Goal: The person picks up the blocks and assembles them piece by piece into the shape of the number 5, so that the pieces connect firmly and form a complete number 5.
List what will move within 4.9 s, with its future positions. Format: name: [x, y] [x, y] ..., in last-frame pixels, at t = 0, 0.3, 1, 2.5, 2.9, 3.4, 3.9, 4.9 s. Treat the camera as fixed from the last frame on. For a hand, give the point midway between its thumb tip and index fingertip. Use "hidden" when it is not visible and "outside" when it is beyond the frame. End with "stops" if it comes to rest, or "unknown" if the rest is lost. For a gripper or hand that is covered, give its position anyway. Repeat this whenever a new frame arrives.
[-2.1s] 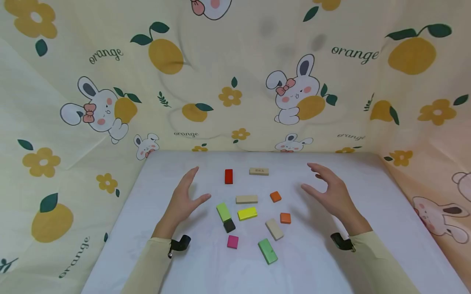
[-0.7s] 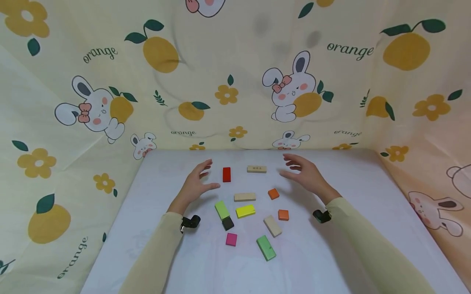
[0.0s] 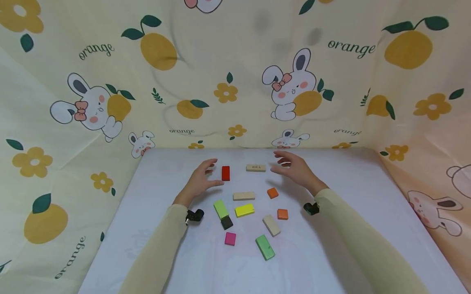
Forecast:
wooden block with printed text: [256, 168] [256, 168] [256, 168] [256, 168] [256, 167] [252, 165] [249, 165] [247, 165]
left hand: [225, 170] [226, 170] [230, 170] [233, 173] [234, 172] [238, 169] stops
right hand: [276, 161] [273, 161] [269, 164] [266, 167] [266, 167] [263, 164] [259, 164] [257, 165]

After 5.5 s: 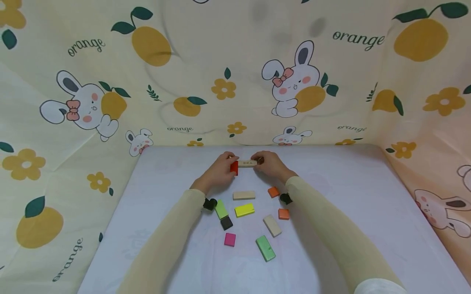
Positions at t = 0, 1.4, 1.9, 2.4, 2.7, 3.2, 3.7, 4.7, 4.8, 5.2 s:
orange square block: [274, 192] [274, 192] [274, 192] [274, 192] [274, 191] [272, 189] [269, 175] [266, 163] stops
left hand: [242, 165] [246, 173] stops
right hand: [257, 164] [273, 161] [279, 176] [278, 191] [277, 192] [277, 189] [274, 176] [271, 163] [270, 163] [267, 163]

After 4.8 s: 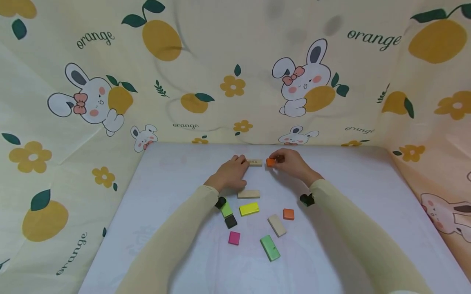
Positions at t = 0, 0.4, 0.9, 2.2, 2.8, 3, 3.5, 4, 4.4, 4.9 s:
left hand: [251, 173] [251, 173] [251, 174] [254, 169] [244, 164] [239, 182] [231, 205] stops
right hand: [276, 162] [272, 162] [271, 163] [270, 163] [271, 158] [262, 161] [252, 166] stops

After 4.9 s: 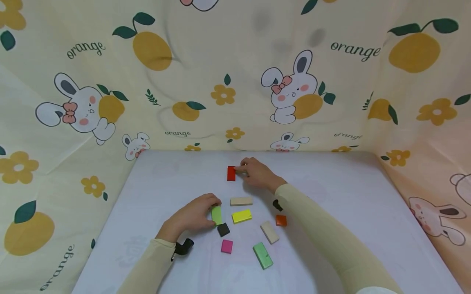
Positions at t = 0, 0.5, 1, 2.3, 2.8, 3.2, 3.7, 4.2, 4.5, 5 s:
lime green rectangular block: [216, 215] [217, 214] [222, 198] [230, 187] stops
left hand: [223, 213] [225, 214] [231, 198] [239, 187] [238, 186] stops
right hand: [244, 172] [244, 173] [244, 173] [245, 172] [245, 173] [245, 172] [245, 172] [248, 169] [252, 177] [252, 197]

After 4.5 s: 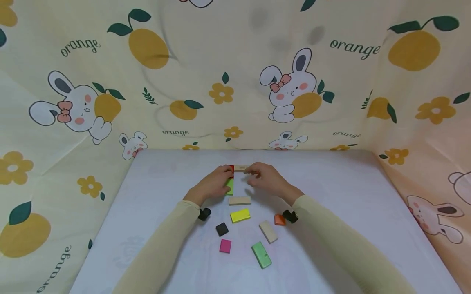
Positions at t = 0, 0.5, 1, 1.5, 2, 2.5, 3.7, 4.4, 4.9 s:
plain long wooden block: [240, 200] [240, 200] [240, 200] [240, 199] [244, 192] stops
left hand: [236, 182] [237, 182] [237, 182] [237, 182] [237, 182] [237, 182] [237, 183] [241, 185] [242, 197]
right hand: [251, 177] [251, 196] [247, 199] [249, 198] [252, 192] stops

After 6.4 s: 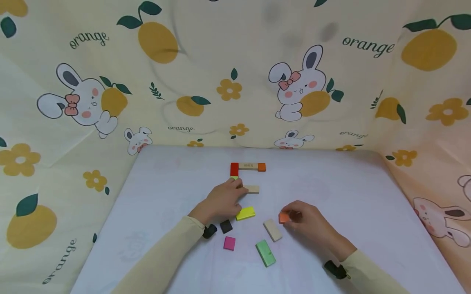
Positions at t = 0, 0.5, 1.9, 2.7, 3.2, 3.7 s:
orange square block: [284, 218] [283, 209] [266, 189] stops
right hand: [288, 218] [285, 211] [268, 190] stops

